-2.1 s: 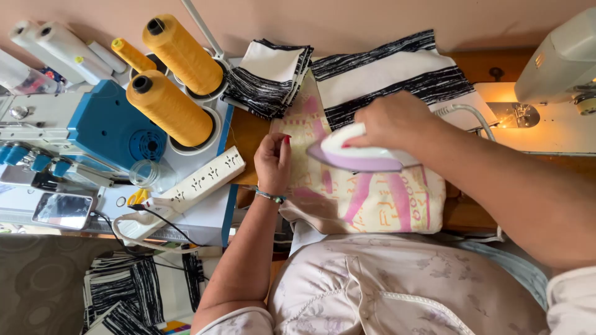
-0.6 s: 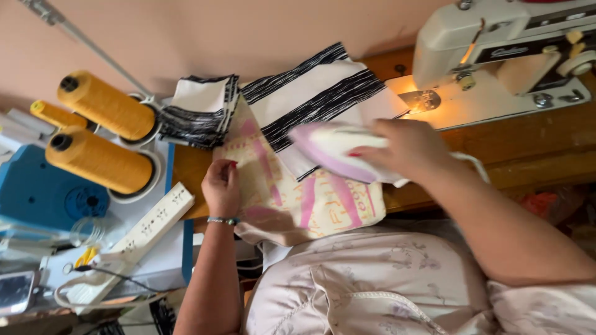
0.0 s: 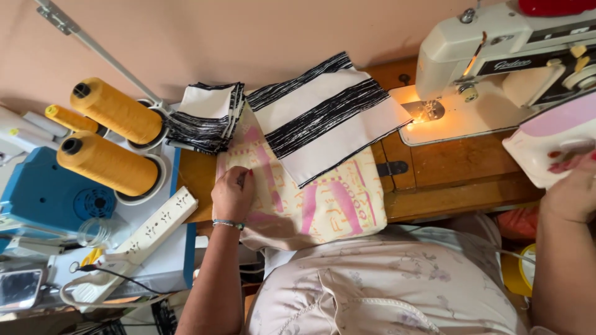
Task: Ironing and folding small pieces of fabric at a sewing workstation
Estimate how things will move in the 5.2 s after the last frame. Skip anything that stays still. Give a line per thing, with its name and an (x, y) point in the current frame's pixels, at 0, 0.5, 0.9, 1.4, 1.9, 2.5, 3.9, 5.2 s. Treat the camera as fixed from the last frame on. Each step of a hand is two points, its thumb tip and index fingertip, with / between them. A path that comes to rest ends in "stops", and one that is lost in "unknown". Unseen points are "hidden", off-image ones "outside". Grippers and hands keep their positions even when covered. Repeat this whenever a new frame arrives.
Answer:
white and lilac iron: (557, 141) (519, 144) stops
black and white striped fabric piece: (326, 119) (326, 119) (323, 119) (353, 162) (333, 137) (335, 171) (330, 189) (335, 239)
left hand: (248, 175)/(249, 176) (299, 186)/(297, 170) (304, 182)/(303, 174) (240, 177)/(239, 176) (244, 90)/(248, 88) (274, 208)/(268, 196) (251, 199)/(254, 194) (344, 195)/(362, 198)
right hand: (594, 154)/(570, 171) (544, 160)/(553, 162) (390, 147)/(379, 131) (455, 120)/(459, 106) (397, 63)/(393, 63) (408, 191)/(402, 187) (438, 198)/(430, 191) (367, 215)/(355, 206)

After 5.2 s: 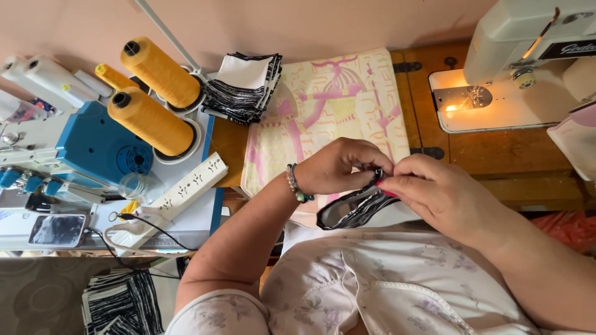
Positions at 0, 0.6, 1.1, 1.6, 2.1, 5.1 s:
black and white striped fabric piece: (365, 207) (400, 188) (365, 154) (337, 131) (340, 134) (324, 131)
left hand: (373, 171)/(391, 175) (384, 175)/(394, 143) (329, 128)/(340, 103) (304, 125)/(307, 102) (346, 119)/(355, 102) (321, 143)/(313, 117)
right hand: (394, 193)/(384, 183) (383, 184)/(402, 154) (386, 164)/(389, 141) (354, 108)/(365, 98) (356, 109)/(367, 103) unknown

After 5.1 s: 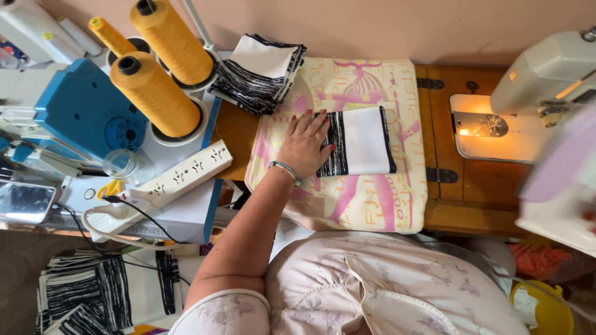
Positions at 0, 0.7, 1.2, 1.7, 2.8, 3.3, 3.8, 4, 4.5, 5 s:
white and lilac iron: hidden (404, 150) (381, 151) (378, 170) (360, 172) (382, 146) (363, 125) (358, 120) (363, 116) (363, 116)
left hand: (332, 147)/(329, 119) (329, 143)/(329, 119) (326, 129)/(323, 110) (329, 129)/(325, 110) (319, 116)/(324, 108) (320, 120)/(323, 108) (331, 147)/(327, 116) stops

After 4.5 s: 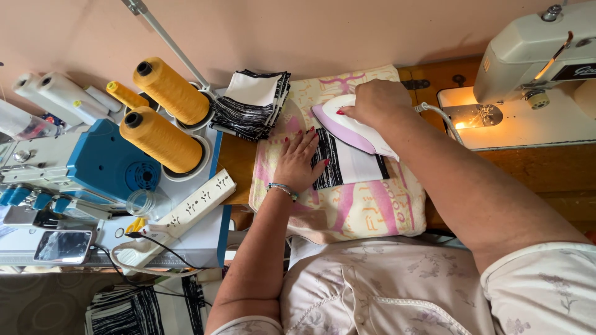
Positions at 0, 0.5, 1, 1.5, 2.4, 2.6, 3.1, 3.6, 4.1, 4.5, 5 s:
white and lilac iron: (354, 128) (354, 128) (354, 128) (354, 128) (354, 127) (354, 128) (373, 122) (368, 153) (370, 179) (339, 186) (338, 152)
left hand: (326, 163)/(317, 136) (326, 162)/(317, 135) (326, 162)/(318, 135) (326, 163)/(318, 136) (326, 162)/(318, 136) (326, 162)/(317, 136) (324, 160)/(317, 137) (316, 146)/(315, 133) (312, 143)/(316, 133) (318, 128)/(311, 130) (279, 125)/(293, 121)
right hand: (345, 107)/(364, 99) (345, 109)/(363, 99) (344, 109)/(363, 99) (345, 109)/(363, 99) (345, 109)/(364, 99) (345, 109)/(364, 99) (359, 105)/(386, 99) (358, 148)/(371, 133) (362, 176)/(372, 161) (333, 182)/(344, 165) (324, 142)/(338, 130)

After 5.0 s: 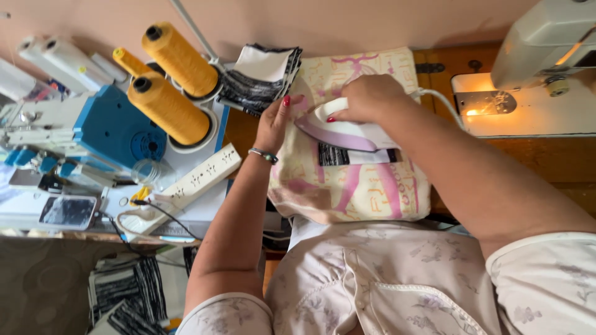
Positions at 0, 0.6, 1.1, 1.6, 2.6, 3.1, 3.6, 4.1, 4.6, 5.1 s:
white and lilac iron: (346, 128) (354, 166) (353, 165) (353, 164) (367, 111) (408, 50) (398, 48) stops
black and white striped fabric piece: (356, 154) (356, 154) (356, 154) (356, 154) (356, 154) (356, 154) (356, 154) (372, 127) (293, 24) (263, 61)
left hand: (288, 98)/(302, 95) (285, 116)/(302, 116) (285, 115)/(302, 118) (287, 116)/(304, 119) (294, 120)/(303, 122) (308, 130)/(309, 129) (319, 126)/(307, 134) (331, 129)/(310, 98) (267, 42)/(261, 13) (247, 77)/(227, 62)
right hand: (333, 118)/(348, 106) (352, 162)/(363, 149) (352, 160)/(366, 147) (353, 160)/(365, 147) (368, 107)/(386, 91) (418, 79)/(428, 62) (509, 143)/(509, 139) stops

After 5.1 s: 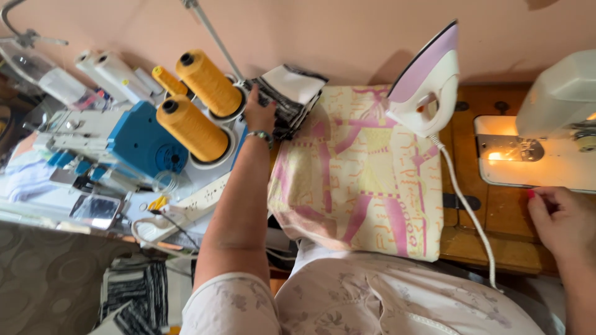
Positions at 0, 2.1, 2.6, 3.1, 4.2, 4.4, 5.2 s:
large black and white striped fabric piece: (172, 284) (172, 284) (172, 284) (149, 300) (412, 263) (416, 247) (435, 227)
small folded striped fabric piece: hidden (123, 331) (124, 334) outside (375, 225) (380, 190) (335, 179)
left hand: (273, 100)/(256, 84) (160, 308)/(151, 307) (162, 311)/(146, 306) (115, 310)/(109, 307) (367, 250)/(364, 238) (369, 222)/(376, 220) (331, 203)/(329, 187)

